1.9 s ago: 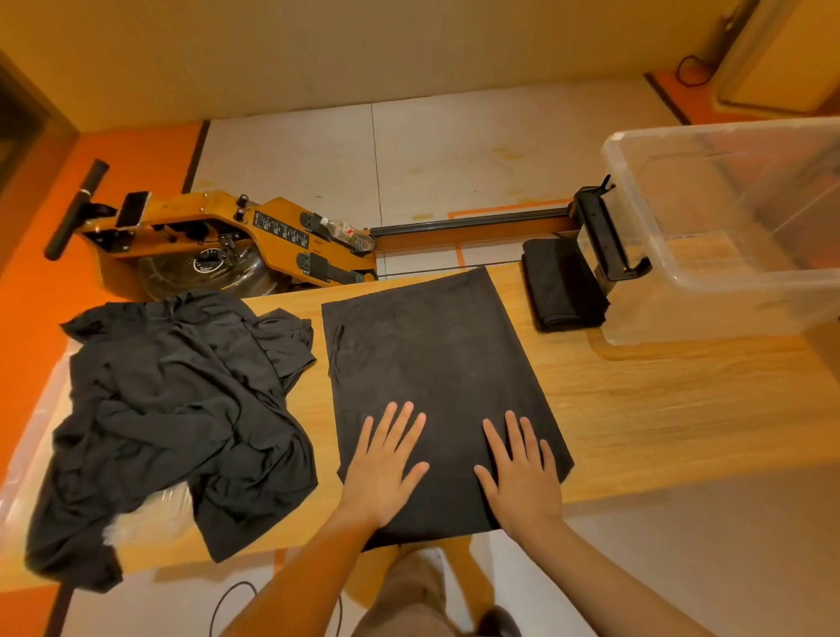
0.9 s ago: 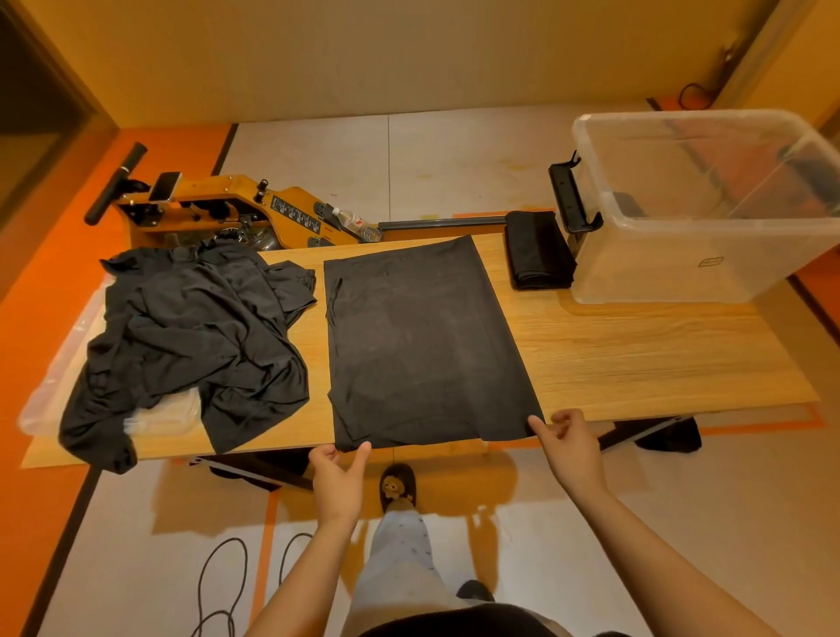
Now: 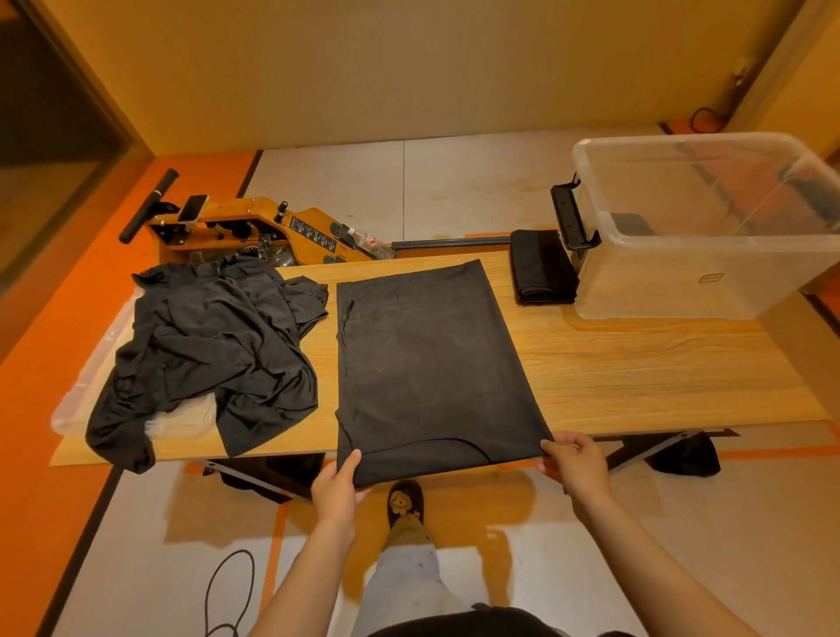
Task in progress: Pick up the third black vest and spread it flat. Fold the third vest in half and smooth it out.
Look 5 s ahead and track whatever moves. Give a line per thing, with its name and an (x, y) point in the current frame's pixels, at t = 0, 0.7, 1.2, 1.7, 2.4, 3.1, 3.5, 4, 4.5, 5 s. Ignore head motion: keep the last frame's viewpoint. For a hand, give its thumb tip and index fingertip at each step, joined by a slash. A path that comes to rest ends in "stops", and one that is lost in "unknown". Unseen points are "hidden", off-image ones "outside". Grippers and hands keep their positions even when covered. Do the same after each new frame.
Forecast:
black vest: (433, 373) (424, 374) (412, 320) (406, 312) (429, 334) (438, 328) (439, 335) (426, 310) (425, 187) (418, 173)
left hand: (358, 455)/(360, 454) (347, 452)/(351, 447) (318, 290)/(330, 302) (384, 345)/(372, 329) (476, 283)/(496, 274) (494, 283)/(497, 281) (499, 302)/(506, 298) (449, 249)/(452, 247) (375, 110)/(384, 109) (363, 174)/(369, 172)
right hand: (543, 443)/(548, 441) (544, 404)/(540, 395) (479, 260)/(485, 265) (458, 321)/(469, 300) (492, 348)/(500, 356) (508, 365)/(507, 367) (497, 371)/(509, 370) (508, 301)/(511, 289) (475, 112)/(470, 110) (476, 168)/(465, 155)

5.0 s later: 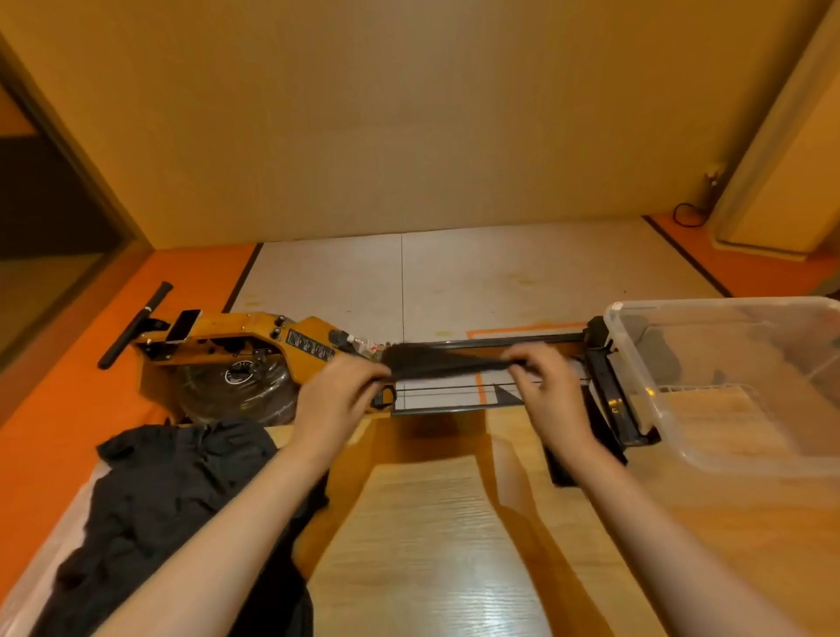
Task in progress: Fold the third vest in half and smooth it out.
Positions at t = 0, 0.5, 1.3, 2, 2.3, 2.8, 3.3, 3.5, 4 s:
black vest: (440, 361) (450, 532) (463, 577) (447, 528) (444, 525) (444, 519) (449, 518) (446, 515) (440, 521)
left hand: (379, 382)/(385, 374) outside outside (384, 489)/(386, 484) (382, 482)/(382, 476) (430, 510)/(416, 478) (437, 523)/(431, 481) (430, 515)/(434, 473) (438, 488)/(446, 457)
right hand: (511, 370)/(499, 358) (531, 628)/(517, 617) outside (492, 469)/(490, 464) (492, 460)/(493, 460) (451, 511)/(442, 486) (459, 514)/(472, 484) (459, 525)/(475, 500) (445, 547)/(458, 549)

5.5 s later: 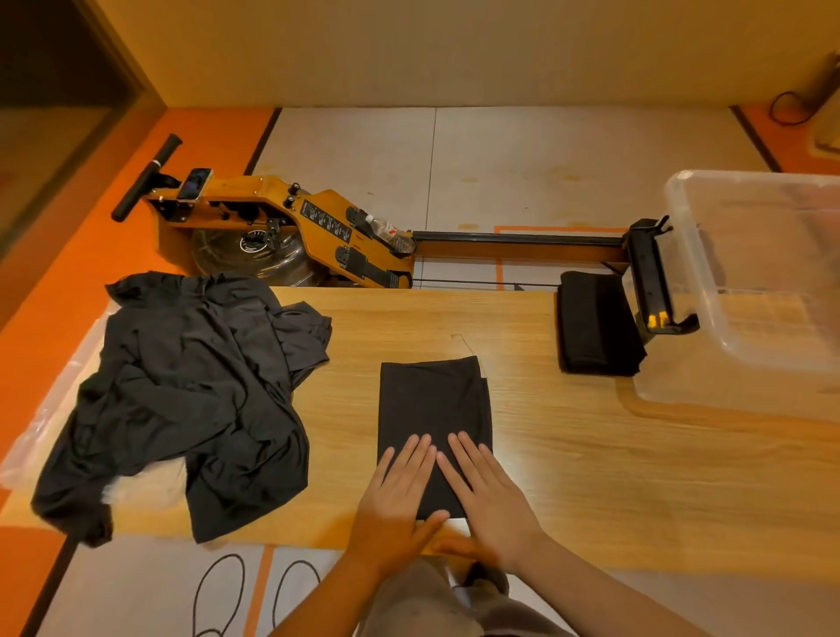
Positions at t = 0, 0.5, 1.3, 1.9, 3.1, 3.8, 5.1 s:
black vest: (434, 431) (440, 477) (442, 471) (440, 441) (445, 465) (510, 371) (598, 313)
left hand: (452, 508)/(432, 450) (391, 557)/(427, 494) (400, 435)/(402, 444) (388, 402)/(363, 400) (435, 453)/(424, 424) (494, 334)/(492, 328) (614, 281)/(615, 269)
right hand: (426, 536)/(445, 458) (483, 565)/(450, 489) (471, 432)/(474, 437) (497, 404)/(509, 408) (454, 447)/(459, 429) (526, 380)/(529, 379) (632, 339)/(651, 343)

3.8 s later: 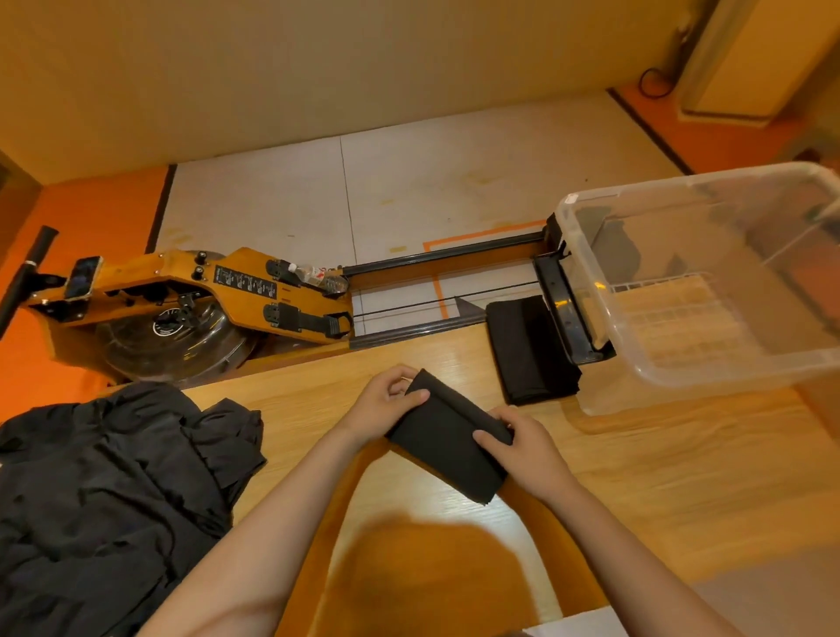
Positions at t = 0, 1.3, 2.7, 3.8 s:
black vest: (449, 437) (530, 345) (542, 332) (510, 364)
left hand: (431, 388)/(429, 380) (537, 299)/(536, 287) (521, 330)/(531, 294) (191, 557)/(167, 506)
right hand: (473, 428)/(476, 426) (565, 357)/(584, 355) (513, 375)/(533, 351) (259, 566)/(276, 512)

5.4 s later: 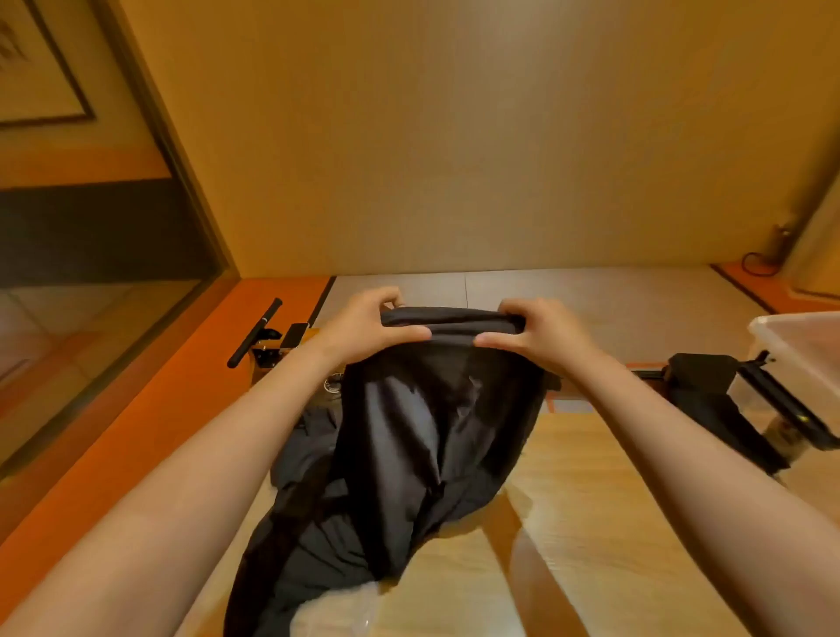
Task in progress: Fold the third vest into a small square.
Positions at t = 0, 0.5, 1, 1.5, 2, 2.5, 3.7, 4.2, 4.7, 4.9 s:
black vest: (427, 433) (495, 365) (509, 479) (521, 486) (531, 500) (531, 514) (517, 563) (515, 568) (517, 587) (518, 576)
left hand: (430, 330)/(399, 327) (452, 345)/(443, 344) (470, 534)/(460, 479) (484, 542)/(479, 547) (482, 548)/(472, 493) (443, 559)/(453, 566) (403, 598)/(393, 609) (402, 599)/(407, 580) (374, 622)/outside (366, 588)/(358, 615)
right hand: (471, 335)/(503, 338) (615, 311)/(628, 313) (554, 557)/(559, 498) (580, 557)/(576, 546) (520, 615)/(537, 583) (586, 587)/(594, 607) (638, 510)/(633, 516) (511, 490)/(513, 475) (470, 468)/(467, 467) (463, 463)/(461, 467)

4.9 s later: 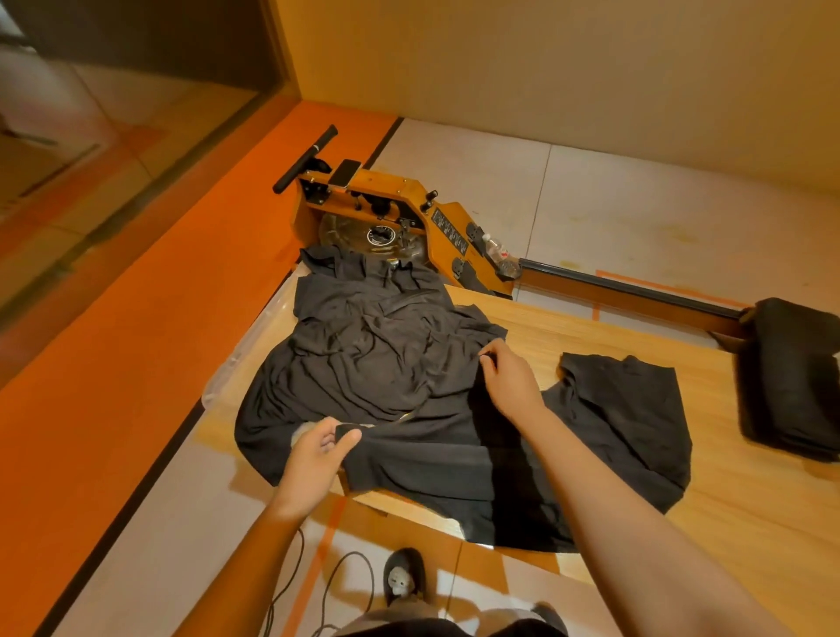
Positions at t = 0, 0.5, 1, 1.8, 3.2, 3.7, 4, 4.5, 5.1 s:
black vest: (505, 460) (514, 425) (577, 334) (789, 187) outside outside outside outside outside
left hand: (358, 435)/(347, 453) (403, 366)/(378, 360) (493, 144)/(495, 173) outside unknown
right hand: (484, 352)/(481, 356) (548, 296)/(554, 294) (769, 189)/(781, 191) outside unknown

